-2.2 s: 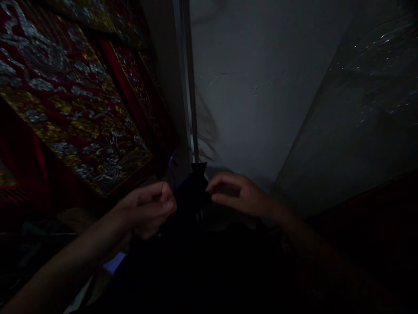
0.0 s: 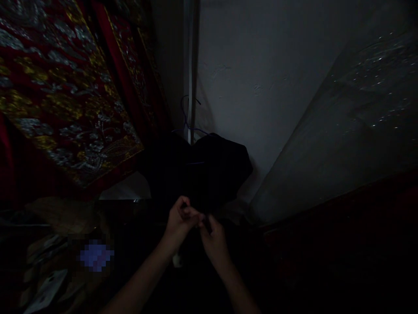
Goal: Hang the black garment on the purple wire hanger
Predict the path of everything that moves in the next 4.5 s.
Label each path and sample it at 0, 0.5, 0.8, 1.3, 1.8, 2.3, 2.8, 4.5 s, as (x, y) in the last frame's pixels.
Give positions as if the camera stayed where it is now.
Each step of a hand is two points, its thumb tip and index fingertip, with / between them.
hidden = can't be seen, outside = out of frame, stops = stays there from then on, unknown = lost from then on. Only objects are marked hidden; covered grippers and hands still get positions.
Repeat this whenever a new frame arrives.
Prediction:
black garment: (196, 192) (201, 192) (197, 197) (197, 196) (196, 199) (196, 198) (198, 200) (185, 234)
left hand: (205, 216)/(190, 208) (196, 156)/(180, 148) (197, 159)/(182, 153) (193, 171)/(181, 164) (194, 159)/(195, 161) (197, 161)/(197, 167) (199, 163)/(195, 168) (158, 170)/(159, 170)
right hand: (198, 221)/(198, 223) (201, 223)/(210, 231) (206, 176)/(204, 162) (203, 147)/(201, 153) (201, 156)/(200, 158) (199, 160)/(199, 165) (199, 161)/(200, 166) (226, 204)/(225, 206)

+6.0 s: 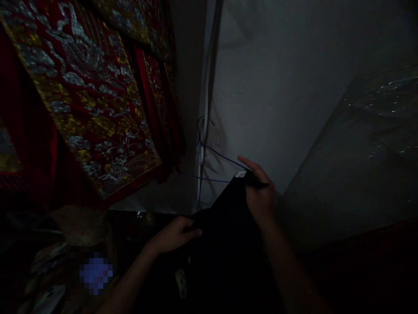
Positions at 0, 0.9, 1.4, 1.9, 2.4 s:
black garment: (225, 244) (193, 222) (200, 217) (211, 213) (205, 211)
purple wire hanger: (209, 162) (209, 162) (209, 162) (208, 151) (206, 150)
left hand: (202, 232)/(198, 240) (159, 199)/(155, 202) (174, 162)/(179, 157) (175, 153)/(171, 165) (171, 158)/(169, 156)
right hand: (243, 178)/(235, 162) (226, 175)/(235, 184) (240, 168)/(238, 161) unknown

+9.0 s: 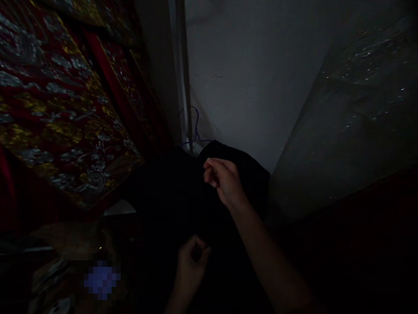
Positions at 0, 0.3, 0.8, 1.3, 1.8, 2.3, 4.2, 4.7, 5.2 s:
black garment: (193, 214) (203, 223) (193, 223) (190, 240) (197, 253) (213, 240) (202, 210) (207, 204) (222, 213)
purple wire hanger: (197, 143) (197, 143) (197, 143) (197, 143) (197, 143) (197, 143) (189, 145) (196, 141) (198, 131)
left hand: (208, 244)/(205, 250) (193, 181)/(194, 169) (148, 159)/(149, 160) unknown
right hand: (207, 159)/(205, 169) (204, 169)/(203, 182) (206, 196)/(206, 207) (211, 230)/(212, 251) (188, 254)/(183, 233) (224, 158)/(217, 164) unknown

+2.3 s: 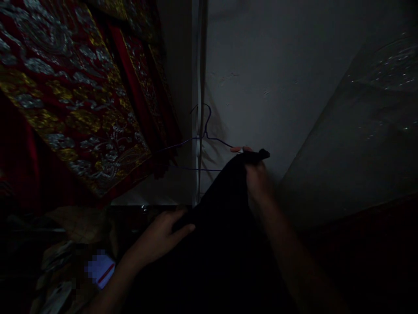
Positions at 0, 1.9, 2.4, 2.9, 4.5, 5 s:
black garment: (219, 240) (209, 209) (214, 203) (233, 213) (201, 204) (201, 200)
purple wire hanger: (204, 152) (200, 142) (209, 138) (224, 126) (199, 147) (197, 147)
left hand: (194, 228)/(200, 219) (169, 155)/(171, 146) (170, 148)/(172, 146) (182, 149)/(194, 139) (188, 219)/(198, 194) (190, 210)/(193, 208)

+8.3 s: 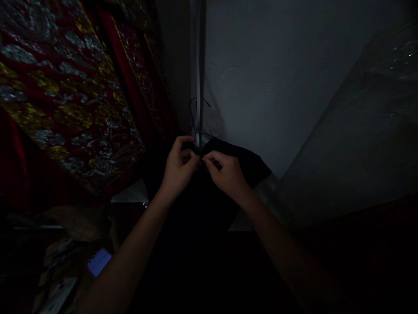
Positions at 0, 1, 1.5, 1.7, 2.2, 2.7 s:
black garment: (199, 201) (201, 204) (204, 205) (200, 212) (181, 248) (202, 246)
left hand: (199, 158)/(196, 142) (200, 169)/(193, 149) (203, 157)/(202, 146) (189, 147)/(185, 136) (140, 215)/(150, 198) (188, 213)/(196, 218)
right hand: (204, 160)/(201, 164) (204, 137)/(205, 144) (281, 164)/(277, 169) unknown

